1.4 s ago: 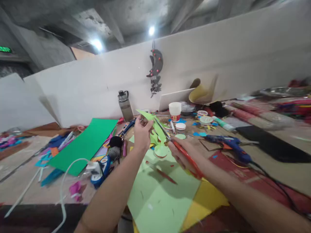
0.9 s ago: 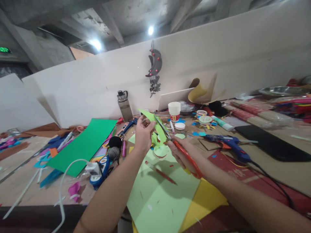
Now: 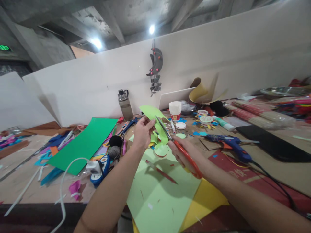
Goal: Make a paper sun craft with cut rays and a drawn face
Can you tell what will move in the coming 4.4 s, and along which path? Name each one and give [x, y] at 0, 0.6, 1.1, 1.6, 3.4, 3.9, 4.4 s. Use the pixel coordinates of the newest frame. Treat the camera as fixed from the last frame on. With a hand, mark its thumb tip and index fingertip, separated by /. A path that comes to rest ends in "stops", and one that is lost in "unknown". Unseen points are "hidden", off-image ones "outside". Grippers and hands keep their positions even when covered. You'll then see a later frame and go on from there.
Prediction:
small light green paper sheet: [152, 115] [152, 115] [155, 115] [157, 117] [166, 120] [160, 119] [135, 140]
light green paper strip: hidden hidden hidden hidden [166, 150] [171, 153] [166, 140]
left hand: [157, 119]/[155, 117] [157, 120]/[156, 116] [159, 122]/[158, 117] [156, 120]/[155, 116] [162, 123]/[161, 117] [166, 125]/[164, 118] [159, 123]/[157, 119]
right hand: [166, 143]/[172, 149] [166, 143]/[171, 148] [167, 142]/[174, 148] [165, 146]/[171, 148] [166, 144]/[171, 147] [165, 143]/[171, 145] [170, 136]/[175, 142]

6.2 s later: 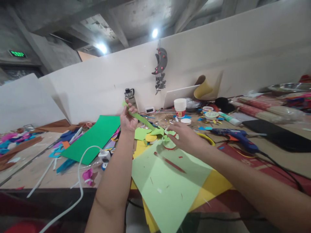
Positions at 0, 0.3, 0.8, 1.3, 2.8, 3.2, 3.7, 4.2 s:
light green paper strip: [139, 118] [137, 116] [113, 124] [144, 123] [159, 124] [160, 132] [154, 121] [150, 131]
yellow paper circle: [151, 138] [150, 138] [151, 137] [165, 133] stops
left hand: [126, 105]/[127, 100] [124, 106]/[123, 101] [109, 104]/[107, 96] [145, 111]/[146, 110] [164, 125]/[164, 124] [165, 128]/[162, 134] [160, 123]/[158, 123] [152, 123]/[151, 127]
right hand: [169, 134]/[167, 131] [153, 142]/[149, 139] [154, 139]/[150, 135] [169, 116]/[165, 118] [167, 119]/[167, 121] [169, 113]/[168, 118] [186, 99]/[181, 104] [163, 136]/[167, 125]

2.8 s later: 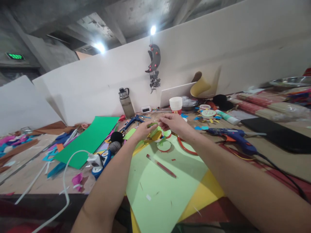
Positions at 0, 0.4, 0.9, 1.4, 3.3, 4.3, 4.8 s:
light green paper strip: [152, 125] [154, 134] [148, 122] [144, 133] [158, 133] [157, 123] [157, 120]
left hand: [157, 126]/[158, 125] [159, 129]/[156, 135] [153, 124]/[152, 124] [146, 125]/[145, 128] [161, 134]/[157, 133] [159, 122]/[155, 123] [159, 121]/[156, 122]
right hand: [160, 120]/[159, 122] [161, 114]/[160, 119] [177, 99]/[173, 104] [157, 138]/[161, 126] [169, 135]/[166, 134] [160, 121]/[163, 128] [160, 122]/[161, 124]

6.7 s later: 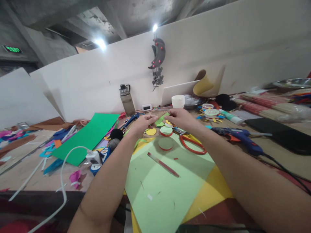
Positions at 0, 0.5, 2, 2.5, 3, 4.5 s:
red and yellow scissors: [187, 140] [187, 140] [189, 138] [187, 140] [210, 135] [173, 124]
light green paper strip: [162, 118] [160, 113] [151, 120] [151, 119] [148, 118] [159, 120]
left hand: [160, 118]/[159, 121] [161, 114]/[159, 115] [150, 118]/[146, 119] [151, 117]/[147, 120] [152, 118]/[147, 121] [162, 122]/[158, 124]
right hand: [165, 117]/[168, 120] [165, 113]/[168, 117] [196, 135]/[194, 134] [196, 139]/[189, 138] [206, 133]/[197, 124] [163, 124]/[166, 117]

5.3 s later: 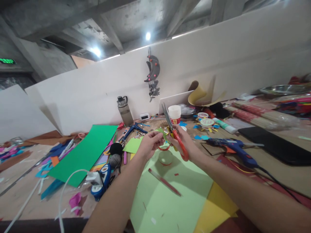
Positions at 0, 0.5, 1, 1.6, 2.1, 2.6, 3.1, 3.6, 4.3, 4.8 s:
red and yellow scissors: [175, 135] [175, 134] [172, 140] [170, 144] stops
light green paper strip: [162, 133] [162, 133] [147, 127] stops
left hand: [164, 134]/[161, 136] [164, 134]/[162, 137] [147, 125]/[145, 127] [146, 125]/[143, 128] [145, 125]/[143, 128] [146, 125]/[144, 128] [147, 125]/[145, 128] [147, 125]/[144, 128] [150, 127]/[148, 130] [149, 127]/[147, 129]
right hand: [163, 135]/[168, 129] [163, 136]/[167, 129] [163, 141]/[163, 135] [161, 145]/[163, 146] [160, 145]/[160, 144] [161, 147]/[164, 147] [159, 147]/[163, 148] [158, 146]/[166, 150] [159, 147]/[163, 147] [159, 147]/[162, 148]

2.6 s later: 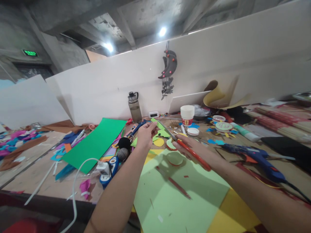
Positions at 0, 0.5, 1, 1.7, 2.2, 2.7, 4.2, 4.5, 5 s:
red and yellow scissors: [183, 144] [183, 144] [183, 144] [182, 144] [181, 145] [181, 144] [189, 132] [188, 134] [183, 144]
light green paper strip: [157, 124] [157, 124] [157, 123] [159, 123] [158, 123] [160, 123] hidden [162, 120] [164, 120]
left hand: [158, 122]/[155, 125] [159, 121]/[156, 125] [158, 122]/[156, 124] [162, 123]/[159, 127] [161, 124]/[158, 126] [164, 124]/[161, 126] [175, 134]/[173, 137] [157, 121]/[157, 123] [159, 123]/[159, 124]
right hand: [172, 145]/[175, 146] [171, 145]/[174, 147] [170, 143]/[177, 149] [170, 144]/[174, 146] [170, 145]/[173, 147] [170, 143]/[174, 146] [177, 136]/[179, 125] [178, 134]/[179, 130] [171, 143]/[176, 144]

